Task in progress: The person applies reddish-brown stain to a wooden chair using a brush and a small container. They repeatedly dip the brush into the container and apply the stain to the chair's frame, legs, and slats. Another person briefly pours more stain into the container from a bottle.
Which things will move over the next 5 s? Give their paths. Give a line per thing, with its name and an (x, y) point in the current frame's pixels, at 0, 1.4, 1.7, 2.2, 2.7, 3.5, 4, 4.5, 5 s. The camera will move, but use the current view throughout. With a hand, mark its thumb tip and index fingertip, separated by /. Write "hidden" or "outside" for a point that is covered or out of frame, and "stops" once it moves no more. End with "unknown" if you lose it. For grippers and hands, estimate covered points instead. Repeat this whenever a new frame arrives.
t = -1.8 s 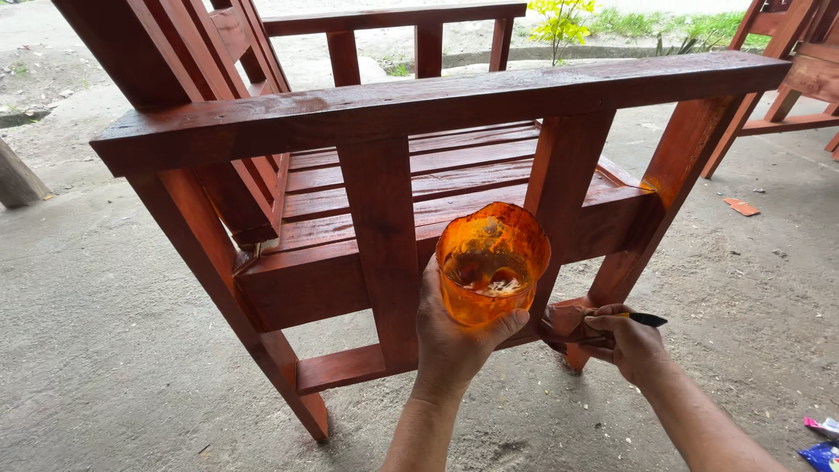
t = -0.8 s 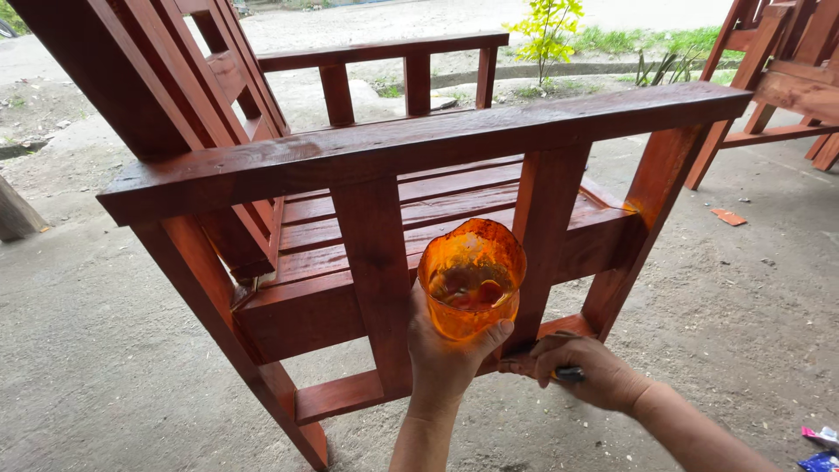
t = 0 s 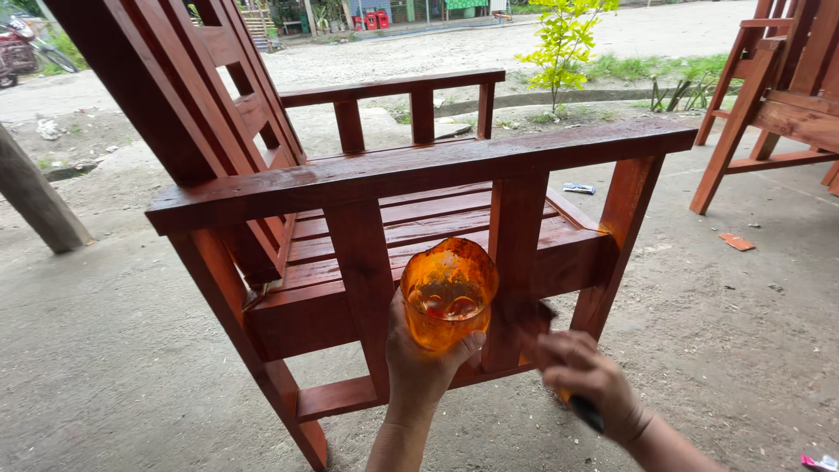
orange plastic stain container: (448, 296) (408, 318) (332, 318) (313, 325) (321, 319) (338, 318) (343, 316) (334, 314) (341, 315)
paintbrush with black and yellow handle: (553, 361) (544, 289) (435, 279) (421, 396) (462, 338) (464, 344) (475, 243) (462, 262) (451, 243)
left hand: (483, 326)/(422, 274) (448, 345)/(376, 302) (377, 336)/(292, 314) (357, 343)/(258, 336) (367, 333)/(273, 325) (380, 334)/(293, 319) (386, 330)/(298, 320) (378, 331)/(295, 316) (388, 332)/(296, 314)
right hand: (537, 370)/(541, 380) (536, 315)/(538, 315) (442, 324)/(442, 317) (423, 432)/(427, 433) (450, 356)/(451, 355) (456, 353)/(459, 349) (468, 258)/(480, 255) (454, 267)/(461, 262) (435, 243)/(439, 237)

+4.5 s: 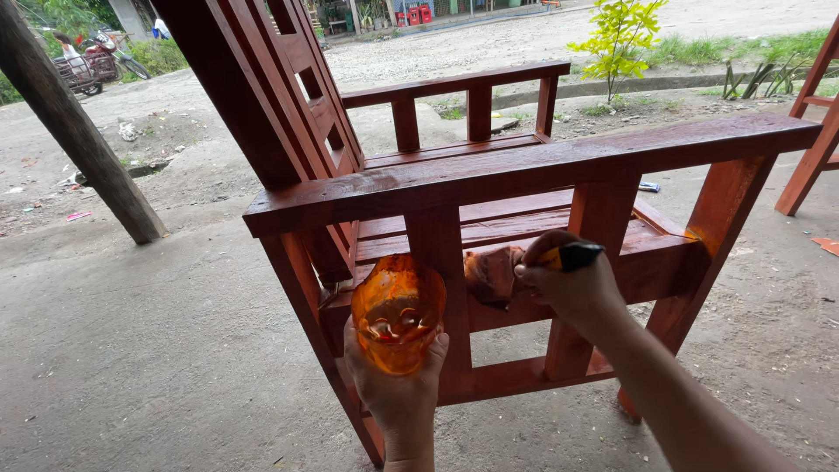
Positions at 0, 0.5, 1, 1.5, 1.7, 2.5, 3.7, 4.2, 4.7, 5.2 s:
orange plastic stain container: (397, 315) (405, 316) (400, 317) (409, 318) (407, 317) (437, 314) (493, 312) (427, 327) (299, 353) (359, 326)
paintbrush with black and yellow handle: (527, 266) (516, 246) (533, 356) (513, 371) (557, 352) (561, 368) (812, 210) (585, 233) (342, 280) (390, 240)
left hand: (442, 334)/(360, 315) (451, 335)/(361, 313) (445, 336)/(355, 315) (454, 339)/(373, 314) (454, 338)/(377, 314) (484, 335)/(404, 307) (534, 330)/(461, 291) (470, 339)/(413, 298) (348, 349)/(274, 321) (414, 333)/(321, 319)
right hand: (518, 271)/(526, 266) (500, 245)/(504, 239) (520, 368)/(529, 372) (509, 382)/(515, 382) (543, 360)/(549, 361) (545, 376)/(544, 379) (784, 213)/(794, 232) (558, 245)/(573, 253) (330, 302)/(332, 302) (384, 265)/(391, 264)

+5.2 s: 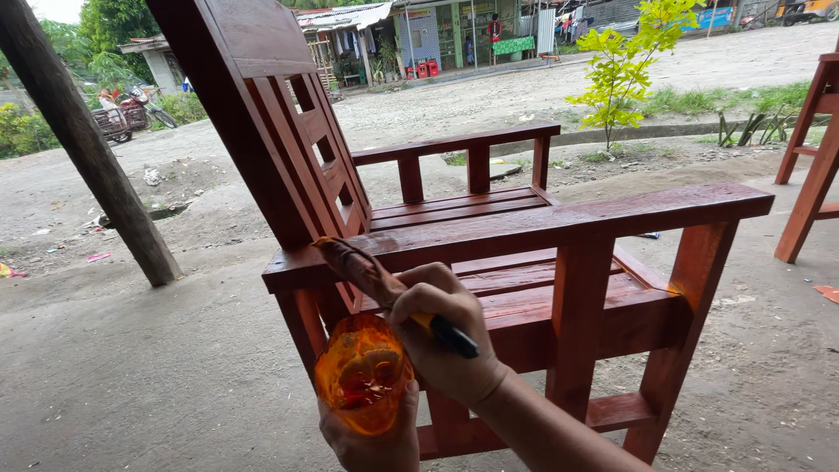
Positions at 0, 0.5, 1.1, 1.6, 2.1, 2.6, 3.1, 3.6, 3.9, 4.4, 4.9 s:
orange plastic stain container: (362, 375) (461, 351) (489, 357) (486, 363) (490, 390) (522, 361) (514, 359) (499, 366) (481, 383) (505, 360) (360, 369)
paintbrush with black and yellow handle: (391, 295) (693, 248) (677, 161) (403, 189) (330, 206) (451, 181) (443, 190) (392, 206) (345, 205) (430, 201) (479, 294)
left hand: (415, 382)/(326, 367) (509, 372)/(429, 343) (530, 382)/(442, 348) (524, 391)/(437, 359) (556, 387)/(456, 348) (563, 394)/(466, 346) (554, 393)/(458, 344) (546, 392)/(448, 346) (542, 382)/(444, 349) (544, 393)/(453, 348) (404, 381)/(313, 385)
right hand: (385, 319)/(391, 318) (681, 255)/(703, 258) (652, 169)/(662, 155) (384, 194)/(388, 189) (317, 186)/(332, 186) (440, 167)/(446, 165) (434, 174)/(443, 170) (384, 185)/(393, 186) (332, 187)/(342, 183) (424, 184)/(437, 175) (480, 287)/(497, 291)

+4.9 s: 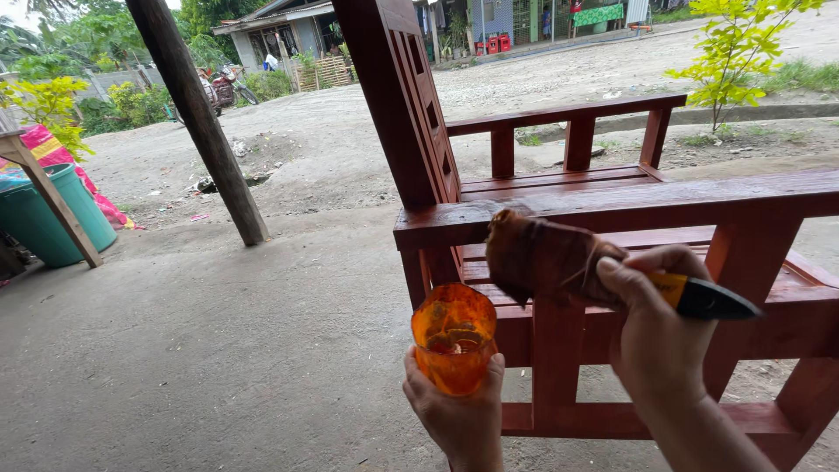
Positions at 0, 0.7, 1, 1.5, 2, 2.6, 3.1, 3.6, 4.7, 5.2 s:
orange plastic stain container: (454, 338) (376, 359) (384, 356) (388, 353) (393, 350) (445, 363) (454, 361) (442, 358) (382, 347) (395, 346)
paintbrush with black and yellow handle: (603, 273) (494, 300) (504, 324) (490, 356) (506, 341) (532, 325) (483, 369) (490, 352) (520, 321) (500, 328)
left hand: (499, 355)/(407, 348) (420, 365)/(334, 379) (428, 365)/(346, 375) (434, 363)/(350, 372) (437, 363)/(356, 371) (478, 392)/(413, 338) (503, 405)/(445, 332) (473, 388)/(443, 346) (418, 364)/(365, 347) (433, 365)/(379, 347)
right hand: (606, 265)/(627, 271) (504, 301)/(510, 299) (496, 320)/(508, 322) (477, 360)/(491, 364) (495, 346)/(506, 346) (530, 355)/(531, 349) (486, 393)/(487, 389) (501, 384)/(493, 380) (519, 344)/(513, 336) (493, 345)/(497, 346)

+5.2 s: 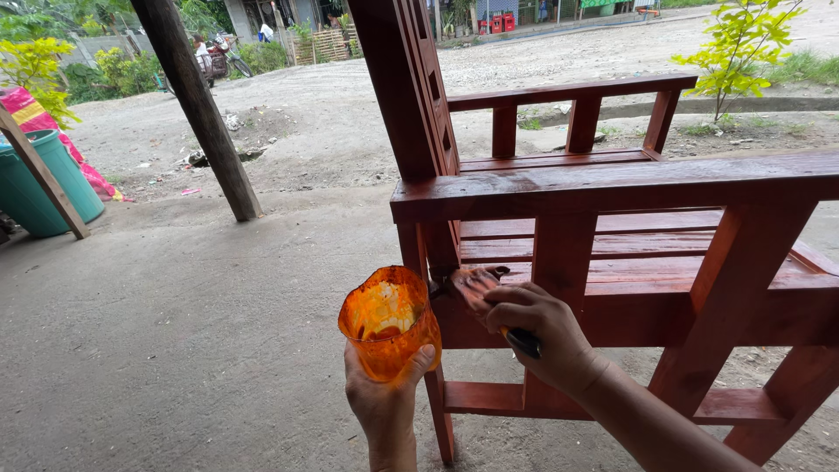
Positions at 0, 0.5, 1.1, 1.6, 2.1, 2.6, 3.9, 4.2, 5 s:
orange plastic stain container: (388, 324) (386, 324) (390, 320) (394, 317) (397, 317) (385, 318) (373, 322) (366, 324) (388, 317)
paintbrush with black and yellow handle: (496, 308) (480, 324) (495, 298) (541, 378) (549, 398) (547, 381) (476, 301) (480, 370) (526, 361)
left hand: (426, 344)/(372, 324) (423, 342)/(366, 323) (427, 338)/(367, 316) (434, 335)/(378, 316) (437, 336)/(378, 316) (422, 336)/(367, 317) (413, 339)/(353, 323) (404, 340)/(349, 324) (427, 337)/(371, 315)
right hand: (487, 325)/(491, 327) (485, 345)/(483, 348) (484, 320)/(495, 320) (542, 385)/(545, 371) (552, 416)/(558, 409) (542, 393)/(553, 384) (461, 304)/(471, 302) (467, 379)/(480, 379) (510, 366)/(513, 369)

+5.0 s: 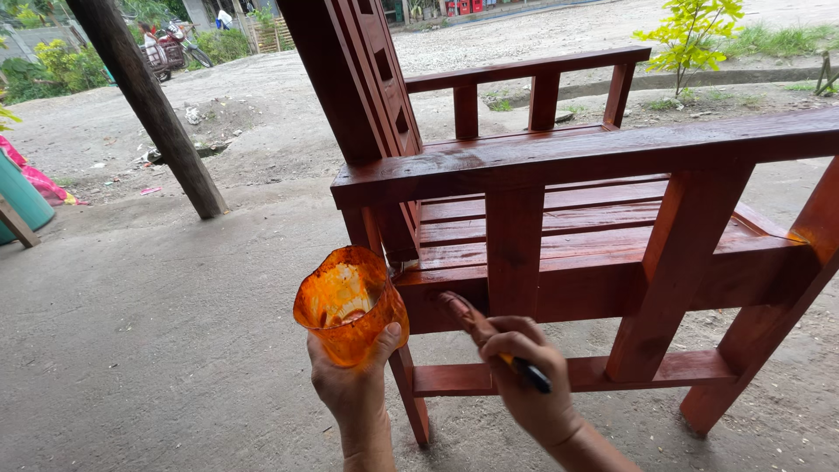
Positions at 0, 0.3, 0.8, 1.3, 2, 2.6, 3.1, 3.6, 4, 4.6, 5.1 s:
orange plastic stain container: (350, 307) (362, 304) (381, 297) (417, 291) (443, 286) (526, 285) (547, 290) (551, 293) (565, 296) stops
paintbrush with black and yellow handle: (492, 341) (555, 338) (548, 354) (585, 281) (637, 340) (667, 360) (670, 338) (749, 275) (735, 365) (703, 360) (686, 369)
left hand: (390, 325)/(334, 307) (402, 320)/(344, 302) (423, 317)/(362, 296) (459, 315)/(395, 287) (489, 317)/(426, 280) (573, 321)/(500, 270) (589, 325)/(506, 271) (591, 328)/(509, 278) (607, 331)/(529, 277) (599, 334)/(514, 280) (599, 332)/(511, 280)
right hand: (476, 347)/(478, 350) (547, 352)/(549, 352) (538, 363)/(542, 369) (567, 317)/(579, 320) (632, 360)/(635, 363) (672, 377)/(679, 382) (660, 346)/(672, 356) (727, 299)/(740, 311) (726, 379)/(730, 385) (687, 346)/(692, 348) (666, 362)/(668, 363)

